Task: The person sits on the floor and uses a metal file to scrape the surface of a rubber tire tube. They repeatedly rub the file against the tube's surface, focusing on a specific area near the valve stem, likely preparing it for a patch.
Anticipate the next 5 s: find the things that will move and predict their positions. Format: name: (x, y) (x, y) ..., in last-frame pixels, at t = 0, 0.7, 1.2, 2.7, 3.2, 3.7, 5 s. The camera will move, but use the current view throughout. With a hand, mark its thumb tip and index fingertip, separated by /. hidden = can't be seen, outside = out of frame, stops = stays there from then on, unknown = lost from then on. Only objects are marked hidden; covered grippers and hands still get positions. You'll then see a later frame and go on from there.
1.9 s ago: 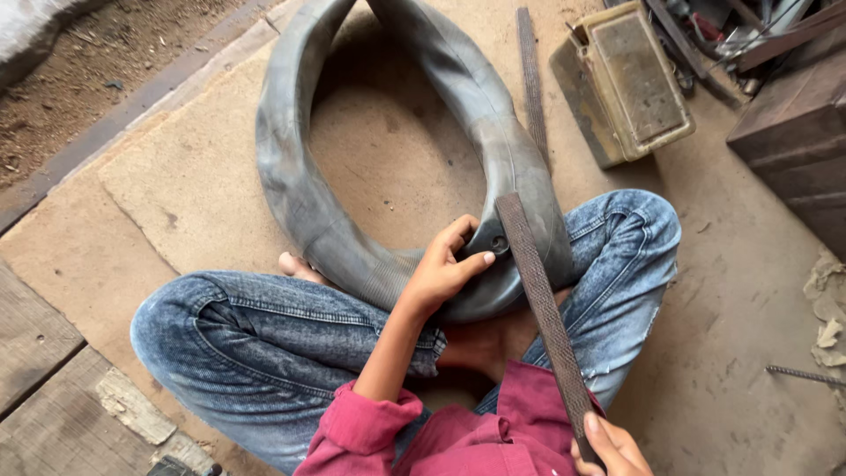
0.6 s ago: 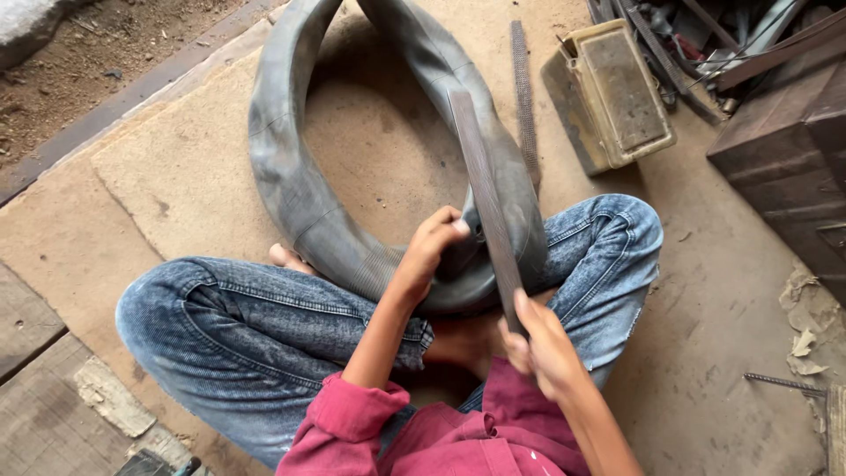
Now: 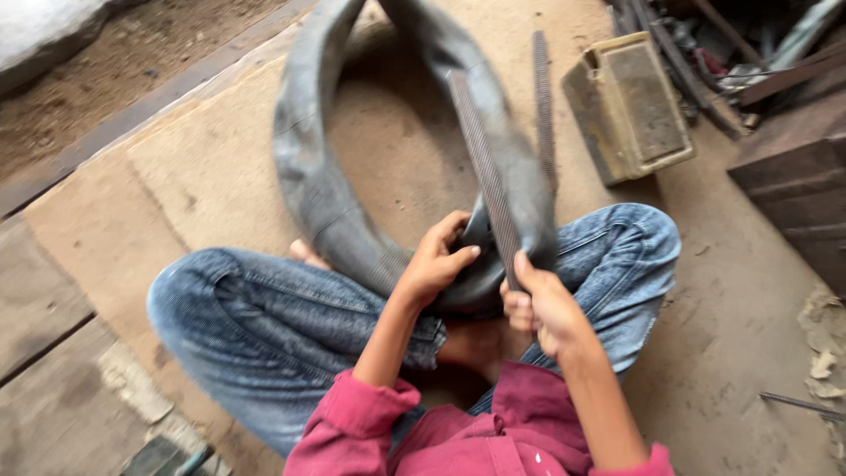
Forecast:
wide flat metal file: (485, 192) (492, 184) (498, 265) (513, 297) (498, 197) (491, 198) (502, 204)
right hand: (522, 256)/(510, 289) (518, 271)/(508, 302) (527, 349)/(520, 389) (558, 382)/(545, 405) (525, 278)/(520, 302) (514, 274)/(517, 297) (524, 278)/(522, 301)

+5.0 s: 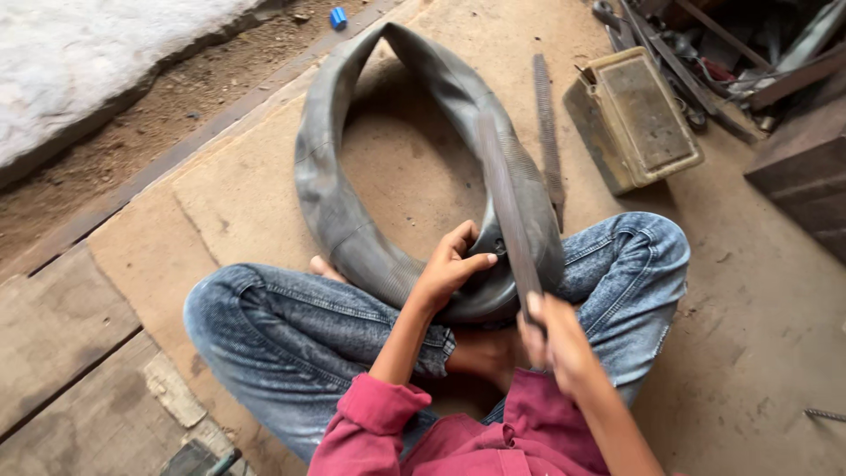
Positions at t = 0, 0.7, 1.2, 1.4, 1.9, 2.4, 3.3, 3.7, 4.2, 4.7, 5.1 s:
wide flat metal file: (512, 227) (518, 194) (521, 281) (505, 202) (512, 285) (506, 305) (581, 170) (534, 105) (496, 91) stops
narrow half-round metal rasp: (547, 135) (547, 135) (547, 135) (547, 135) (547, 135) (547, 135) (547, 135) (547, 135) (550, 118) (547, 126) (565, 162)
left hand: (494, 258)/(483, 249) (491, 260)/(480, 251) (494, 258)/(482, 249) (494, 259)/(485, 248) (492, 259)/(495, 235) (494, 258)/(495, 229) (508, 269)/(505, 245) (504, 270)/(502, 251) (504, 273)/(502, 254) (504, 270)/(501, 249) (494, 264)/(493, 245)
right hand: (535, 301)/(533, 324) (524, 281)/(520, 305) (545, 382)/(541, 410) (523, 268)/(516, 297) (558, 384)/(559, 417) (567, 381)/(570, 416) (606, 282)/(602, 305) (551, 173)/(554, 187) (553, 187)/(570, 185) (552, 185)/(568, 188) (607, 212)/(592, 217)

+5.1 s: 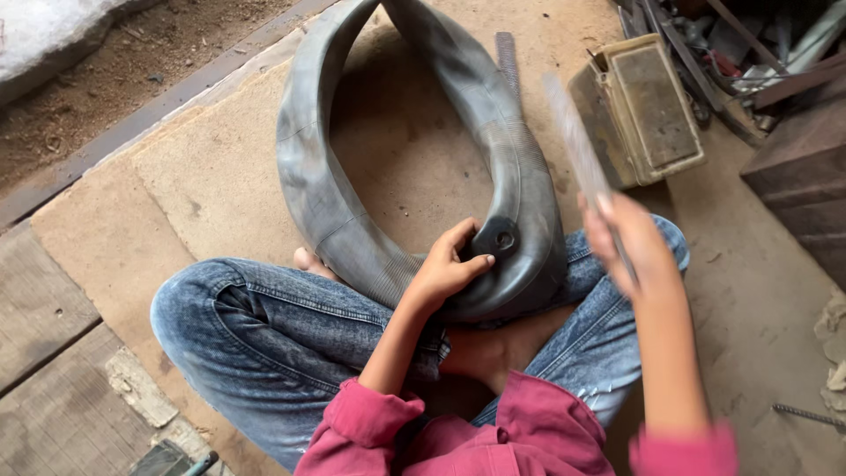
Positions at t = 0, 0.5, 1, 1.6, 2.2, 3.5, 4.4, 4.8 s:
narrow half-round metal rasp: (586, 165) (544, 294) (500, 300) (508, 302) (503, 264) (509, 280) (519, 312) (487, 255)
left hand: (492, 260)/(490, 240) (491, 262)/(490, 247) (481, 256)/(485, 239) (480, 257)/(482, 242) (479, 263)/(481, 242) (478, 261)/(482, 238) (491, 272)/(498, 239) (499, 283)/(510, 243)
right hand: (605, 206)/(589, 210) (573, 354)/(524, 342) (546, 395)/(542, 355) (564, 398)/(564, 360) (562, 374)/(565, 335) (560, 376)/(558, 343) (559, 417)/(564, 376) (519, 291)/(522, 261)

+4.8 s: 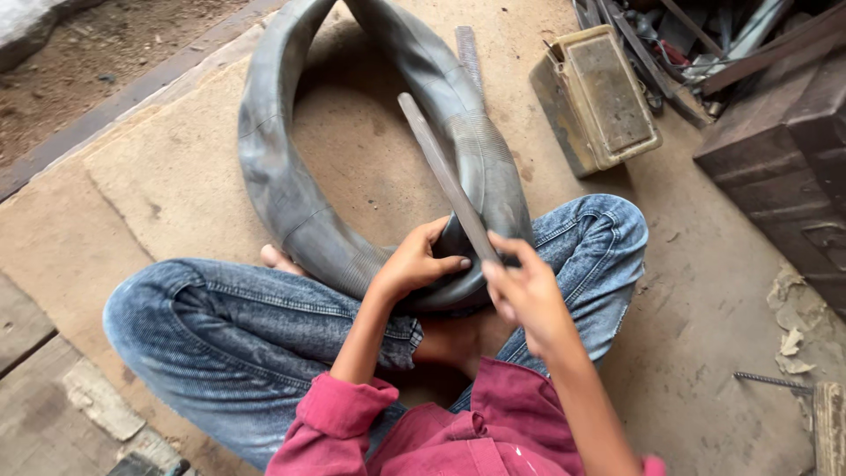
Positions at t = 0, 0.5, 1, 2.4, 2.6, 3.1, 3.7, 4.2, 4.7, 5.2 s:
grey rubber inner tube: (489, 175) (487, 176) (484, 173) (407, 135) (402, 141) (416, 140) (422, 152) stops
narrow half-round metal rasp: (456, 196) (450, 205) (488, 268) (497, 300) (556, 322) (689, 357) (558, 277) (450, 248) (401, 174) (395, 191)
left hand: (469, 265)/(478, 226) (468, 264)/(477, 240) (462, 262)/(474, 229) (365, 182)/(377, 190) (349, 168)/(366, 181) (365, 154)/(378, 179) (410, 222)/(388, 203) (405, 221)/(403, 197) (403, 231)/(405, 207) (406, 228)/(400, 212)
right hand: (489, 272)/(490, 242) (487, 292)/(490, 262) (528, 368)/(526, 339) (543, 398)/(544, 410) (585, 416)/(569, 418) (614, 422)/(575, 422) (596, 377)/(575, 397) (506, 347)/(495, 373) (458, 236)/(450, 266) (444, 253)/(441, 285)

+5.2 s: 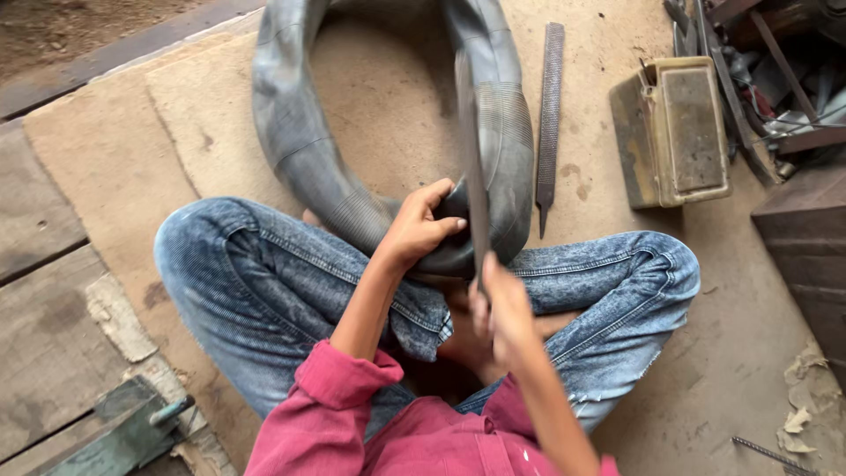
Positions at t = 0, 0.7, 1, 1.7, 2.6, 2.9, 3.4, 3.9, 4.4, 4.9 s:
grey rubber inner tube: (502, 148) (508, 169) (496, 160) (512, 109) (518, 83) (524, 115) (523, 134) (528, 156) (527, 181) (525, 200)
narrow half-round metal rasp: (475, 185) (575, 273) (589, 193) (604, 111) stops
left hand: (463, 223)/(461, 205) (465, 261)/(441, 208) (440, 260)/(455, 221) (371, 153)/(280, 132) (395, 199)/(406, 171) (347, 182)/(359, 161) (396, 229)/(403, 207) (367, 223)/(379, 198) (414, 236)/(422, 223) (385, 300)/(424, 277)
right hand: (494, 258)/(482, 289) (578, 371)/(563, 388) (566, 254)/(561, 270) (477, 166)/(496, 142) (467, 84)/(484, 133) (438, 179)/(458, 155) (438, 144)/(434, 163) (436, 177)/(439, 177) (494, 209)/(463, 222) (476, 236)/(471, 243)

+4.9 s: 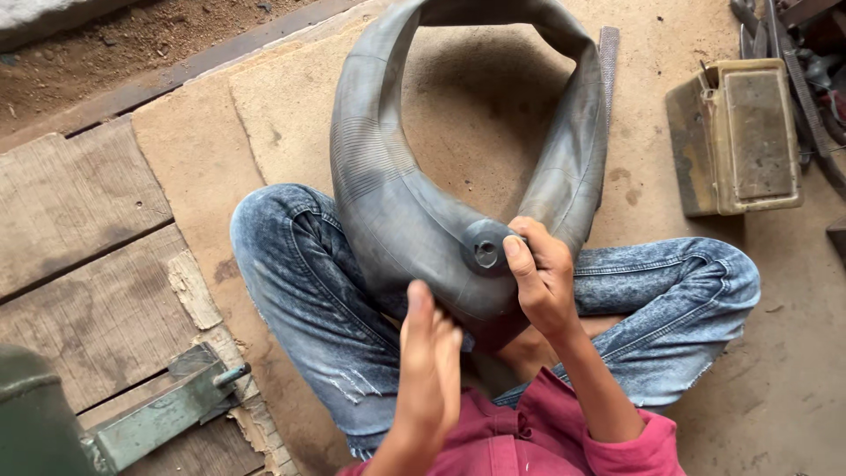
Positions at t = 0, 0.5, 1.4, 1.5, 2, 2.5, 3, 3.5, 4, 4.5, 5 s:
grey rubber inner tube: (560, 205) (560, 211) (571, 181) (584, 166) (591, 170) (598, 180) (615, 176) (604, 205) (592, 196) (587, 195) (568, 191)
wide flat metal file: (602, 61) (602, 61) (602, 61) (602, 61) (602, 61) (602, 61) (602, 61) (602, 61) (622, 97) (644, 138) (552, 287)
left hand: (417, 295)/(456, 277) (472, 237)/(478, 222) (416, 201)/(433, 188) (432, 217)/(439, 196) (473, 238)/(474, 209) (497, 311)/(482, 305) (546, 217)/(503, 240) (534, 228)/(507, 241) (514, 218)/(513, 223) (511, 262)/(511, 242) (507, 265)/(499, 241)
right hand: (510, 239)/(505, 247) (508, 245)/(499, 231) (492, 221)/(514, 223) (515, 205)/(533, 215) (502, 180)/(502, 184) (531, 214)/(526, 219) (546, 205)/(548, 224) (604, 221)/(610, 212) (581, 202)/(582, 204) (651, 196)/(647, 219) (585, 434)/(591, 449)

